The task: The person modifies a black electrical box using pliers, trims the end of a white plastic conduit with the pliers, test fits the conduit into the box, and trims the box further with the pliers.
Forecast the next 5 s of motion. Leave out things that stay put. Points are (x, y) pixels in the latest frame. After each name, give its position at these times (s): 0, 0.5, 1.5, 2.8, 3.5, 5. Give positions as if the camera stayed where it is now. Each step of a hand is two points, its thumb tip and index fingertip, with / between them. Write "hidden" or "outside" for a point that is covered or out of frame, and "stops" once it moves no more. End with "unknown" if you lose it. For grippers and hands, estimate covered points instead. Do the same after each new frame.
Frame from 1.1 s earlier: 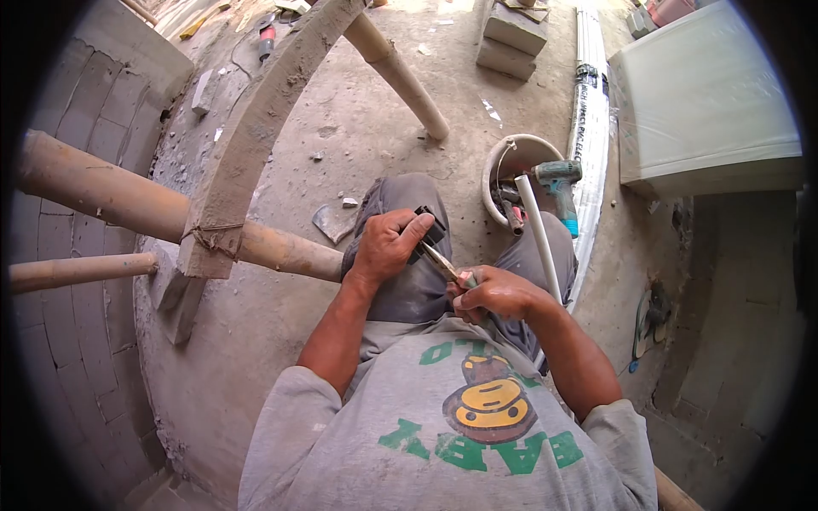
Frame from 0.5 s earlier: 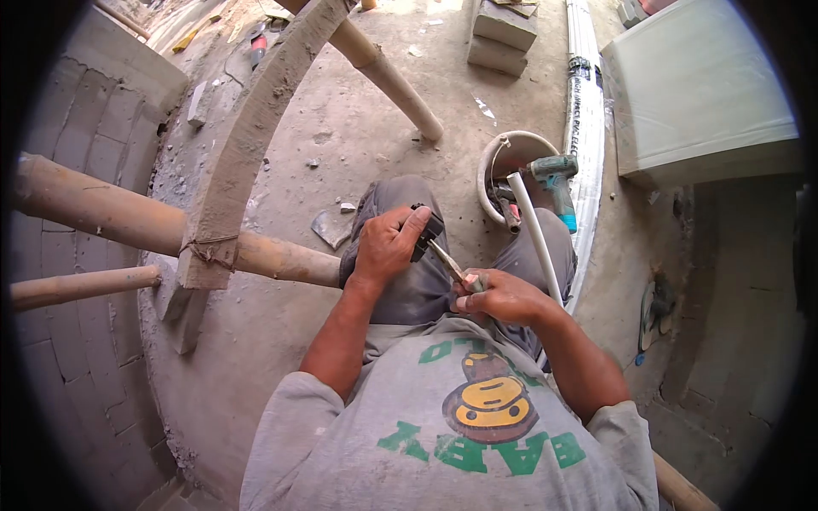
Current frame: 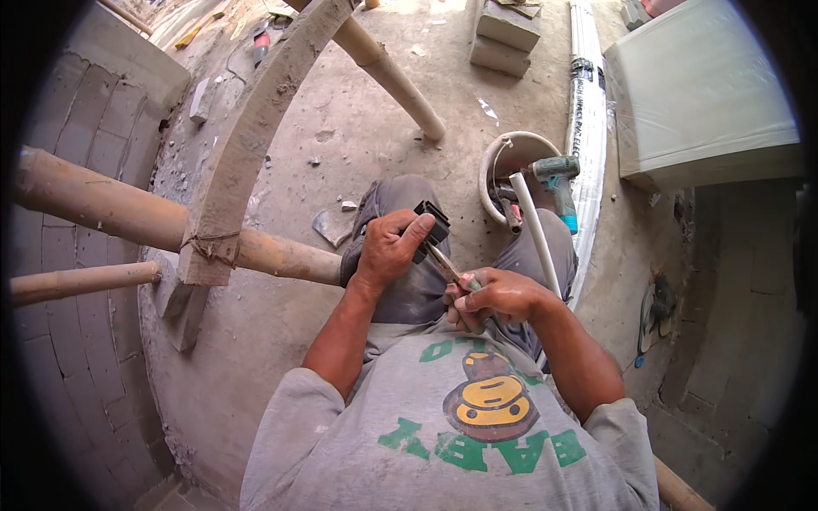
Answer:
black plastic electrical box: (428, 226) (442, 226) (431, 233) (434, 231) (410, 227) (409, 223)
long-nose pliers with green handles: (455, 277) (479, 261) (467, 265) (468, 267) (467, 260) (441, 209)
left hand: (430, 219)/(415, 237) (440, 201)/(421, 227) (433, 212)/(415, 236) (435, 213)/(418, 234) (419, 230)/(420, 229) (409, 219)/(418, 222)
right hand: (460, 306)/(455, 304) (483, 279)/(497, 271) (478, 279)/(480, 271) (474, 286)/(480, 275) (462, 278)/(467, 276) (418, 216)/(431, 224)

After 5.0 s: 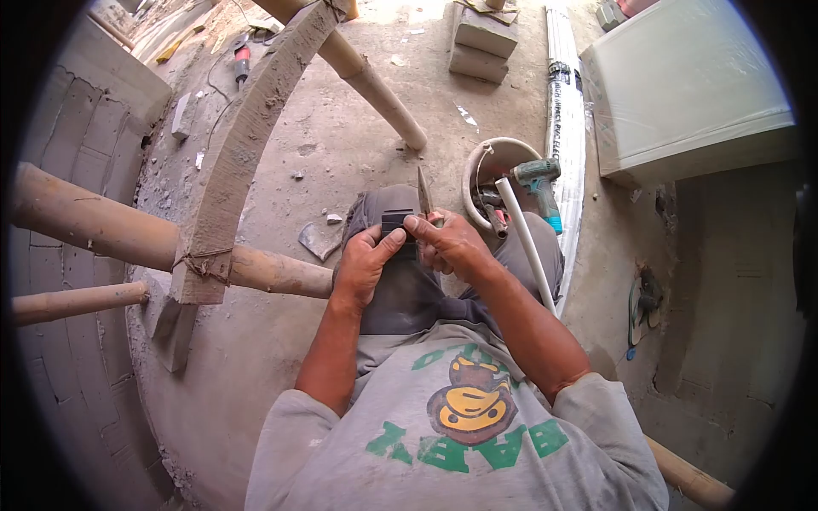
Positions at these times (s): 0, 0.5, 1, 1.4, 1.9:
long-nose pliers with green handles: (429, 217) (441, 291) (424, 293) stops
left hand: (399, 228)/(408, 231) (395, 218)/(387, 243) (395, 231)/(394, 246) (394, 227)/(393, 244) (397, 226)/(389, 253)
right hand: (408, 226)/(420, 233) (444, 323)/(437, 317) (431, 322)/(421, 318) stops

